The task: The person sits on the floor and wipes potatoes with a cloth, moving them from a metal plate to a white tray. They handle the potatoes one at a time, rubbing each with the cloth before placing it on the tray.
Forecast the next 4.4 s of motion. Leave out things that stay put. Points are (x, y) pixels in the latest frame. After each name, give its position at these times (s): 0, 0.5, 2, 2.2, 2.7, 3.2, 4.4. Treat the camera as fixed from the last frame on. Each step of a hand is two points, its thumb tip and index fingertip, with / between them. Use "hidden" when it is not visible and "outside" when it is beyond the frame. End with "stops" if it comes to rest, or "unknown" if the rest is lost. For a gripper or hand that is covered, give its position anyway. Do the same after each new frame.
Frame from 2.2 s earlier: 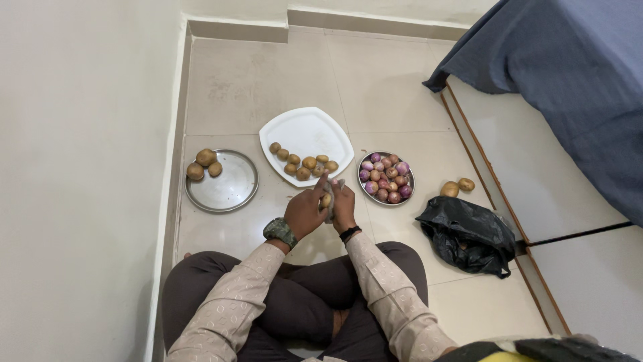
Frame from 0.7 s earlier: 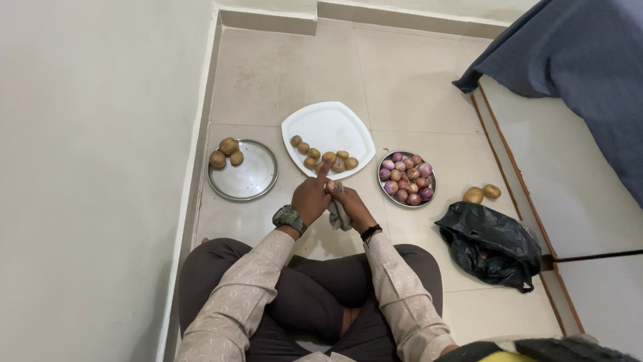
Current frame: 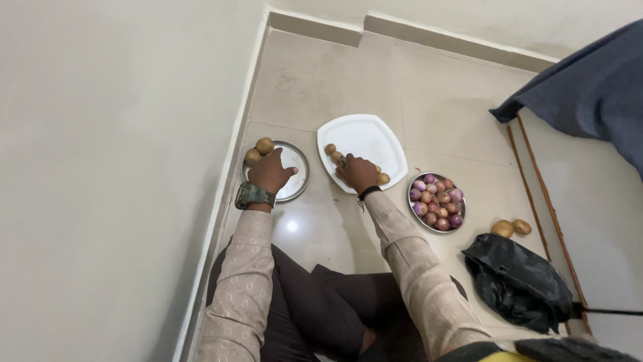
grey cloth: (344, 166) (369, 184) (380, 206) (389, 205) (384, 205) stops
round brown potato: (252, 157) (246, 152) (378, 208) (385, 214) (382, 214) stops
left hand: (298, 170)/(280, 150) (271, 158)/(259, 154) (376, 216)/(372, 179) (381, 224)/(382, 184) (378, 225)/(380, 186) (377, 226)/(383, 189) (373, 228)/(383, 206)
right hand: (337, 169)/(349, 165) (358, 174)/(367, 172) (383, 205)/(384, 190) (399, 195)/(392, 188) (392, 193)/(385, 188) stops

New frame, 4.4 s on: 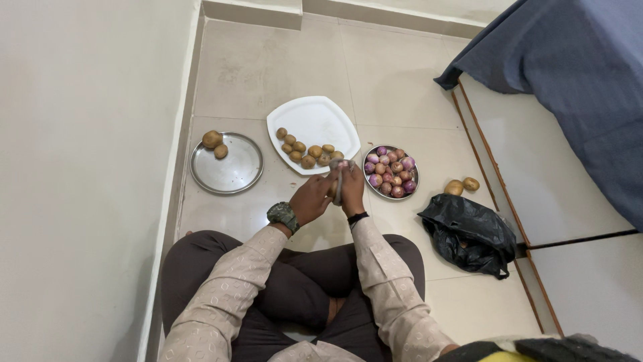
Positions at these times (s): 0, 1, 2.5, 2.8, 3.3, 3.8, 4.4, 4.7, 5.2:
round brown potato: (333, 187) (332, 185) (330, 175) (335, 179) (330, 176) (323, 176) (333, 180) (334, 184) (337, 185)
left hand: (332, 200)/(337, 177) (331, 198)/(336, 163) (334, 186)/(328, 161) (335, 193)/(334, 168) (333, 186)/(330, 165) (329, 179)/(327, 171) (334, 184)/(333, 174) (337, 191)/(333, 175) (340, 191)/(337, 176)
right hand: (346, 162)/(338, 163) (343, 163)/(338, 161) (361, 165)/(352, 162) (351, 161)/(346, 160) (344, 166)/(341, 162) (345, 165)/(340, 163) (347, 164)/(343, 162) (348, 164)/(342, 163) (356, 166)/(349, 165)

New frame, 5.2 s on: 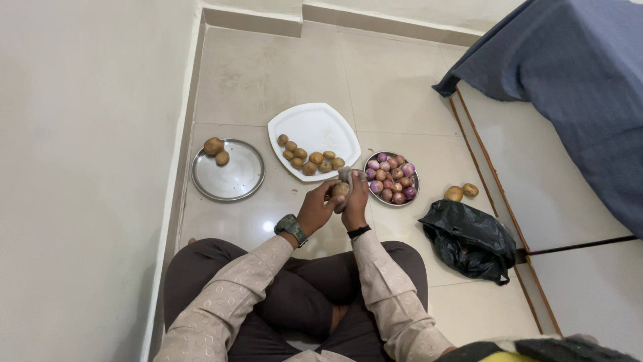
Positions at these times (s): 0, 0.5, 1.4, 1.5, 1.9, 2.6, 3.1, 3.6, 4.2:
left hand: (343, 198)/(339, 182) (343, 200)/(341, 185) (340, 191)/(336, 181) (342, 195)/(338, 182) (342, 197)/(341, 180) (333, 207)/(352, 186) (333, 205)/(353, 190) (341, 203)/(348, 179) (339, 193)/(331, 186)

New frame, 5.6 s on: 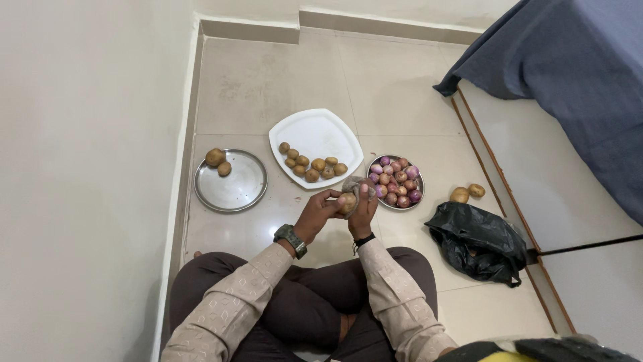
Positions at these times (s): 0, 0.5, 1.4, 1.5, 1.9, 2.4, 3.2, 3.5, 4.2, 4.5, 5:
grey cloth: (355, 192) (341, 188) (347, 198) (355, 197) (351, 195) (346, 201) (344, 205) (343, 203) (335, 205) (341, 196) (329, 220)
round brown potato: (346, 202) (330, 185) (338, 200) (344, 203) (338, 201) (335, 202) (336, 207) (335, 208) (315, 183) (338, 199) (328, 188)
left hand: (342, 198)/(345, 199) (320, 182)/(337, 186) (344, 207)/(341, 190) (347, 213)/(346, 194) (343, 216)/(342, 182) (337, 214)/(349, 183) (335, 215)/(348, 196) (337, 216)/(348, 186) (321, 186)/(294, 160) (333, 201)/(320, 183) (325, 196)/(304, 168)
right hand: (366, 184)/(355, 183) (344, 188)/(346, 185) (362, 184)/(351, 185) (368, 181)/(356, 182) (364, 181)/(354, 182) (352, 183)/(345, 188) (348, 186)/(341, 187) (347, 183)/(339, 185) (338, 180)/(331, 190) (354, 179)/(344, 182) (329, 193)/(323, 197)

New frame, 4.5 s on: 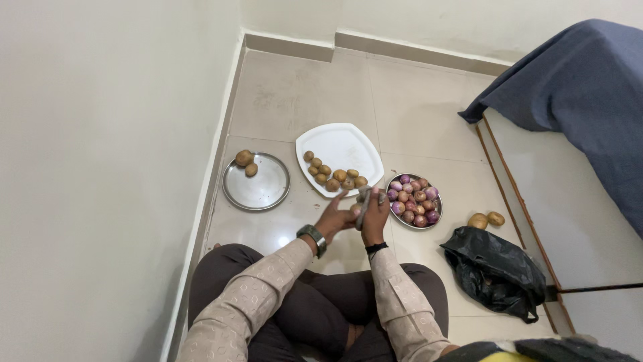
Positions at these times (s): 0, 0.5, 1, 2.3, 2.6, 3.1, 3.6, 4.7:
grey cloth: (364, 205) (351, 226) (349, 215) (375, 211) (378, 208) (380, 212) (373, 206) (364, 206)
round brown potato: (357, 210) (347, 199) (315, 180) (337, 167) stops
small brown potato: (251, 170) (251, 170) (251, 170) (251, 170) (251, 170) (271, 175) (352, 201) (350, 213)
left hand: (355, 209)/(344, 192) (348, 204)/(330, 175) (308, 180)/(303, 168) (260, 174)/(251, 171) (261, 174)/(251, 171) (282, 176)/(271, 176) (358, 208)/(357, 204) (358, 224)/(355, 214)
right hand: (378, 189)/(368, 192) (353, 200)/(347, 204) (348, 189)/(346, 202) (377, 189)/(371, 191) (383, 186)/(377, 189) (393, 191)/(383, 194) (378, 202)/(384, 190) (369, 198)/(366, 199)

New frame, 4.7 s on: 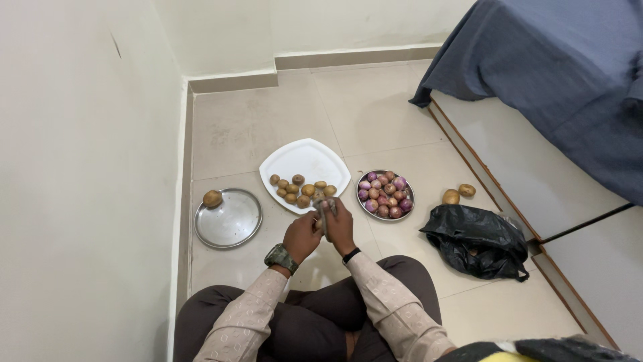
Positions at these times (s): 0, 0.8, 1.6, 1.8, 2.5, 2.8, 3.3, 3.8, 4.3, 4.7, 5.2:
grey cloth: (323, 211) (324, 212) (319, 213) (329, 206) (322, 220) (321, 224) (328, 223) (350, 209) (351, 202) (348, 202) (346, 206)
small brown potato: (318, 220) (320, 222) (318, 222) (321, 221) (314, 214) (310, 215) (307, 213) (304, 211) (303, 168) (301, 172) (299, 176)
left hand: (322, 230)/(317, 220) (324, 230)/(320, 220) (322, 227)/(319, 219) (324, 229)/(318, 218) (318, 220)/(313, 212) (310, 221)/(310, 208) (312, 219)/(303, 211) (306, 216)/(301, 209) (309, 172)/(310, 169) (303, 178)/(306, 172) (225, 201)/(216, 185)
right hand: (325, 203)/(325, 204) (326, 201)/(327, 205) (321, 202)/(323, 204) (329, 196)/(331, 200) (325, 203)/(320, 202) (322, 206)/(315, 209) (330, 203)/(322, 210) (362, 192)/(352, 192) (363, 185)/(353, 186) (358, 185)/(350, 186) (356, 190)/(347, 191)

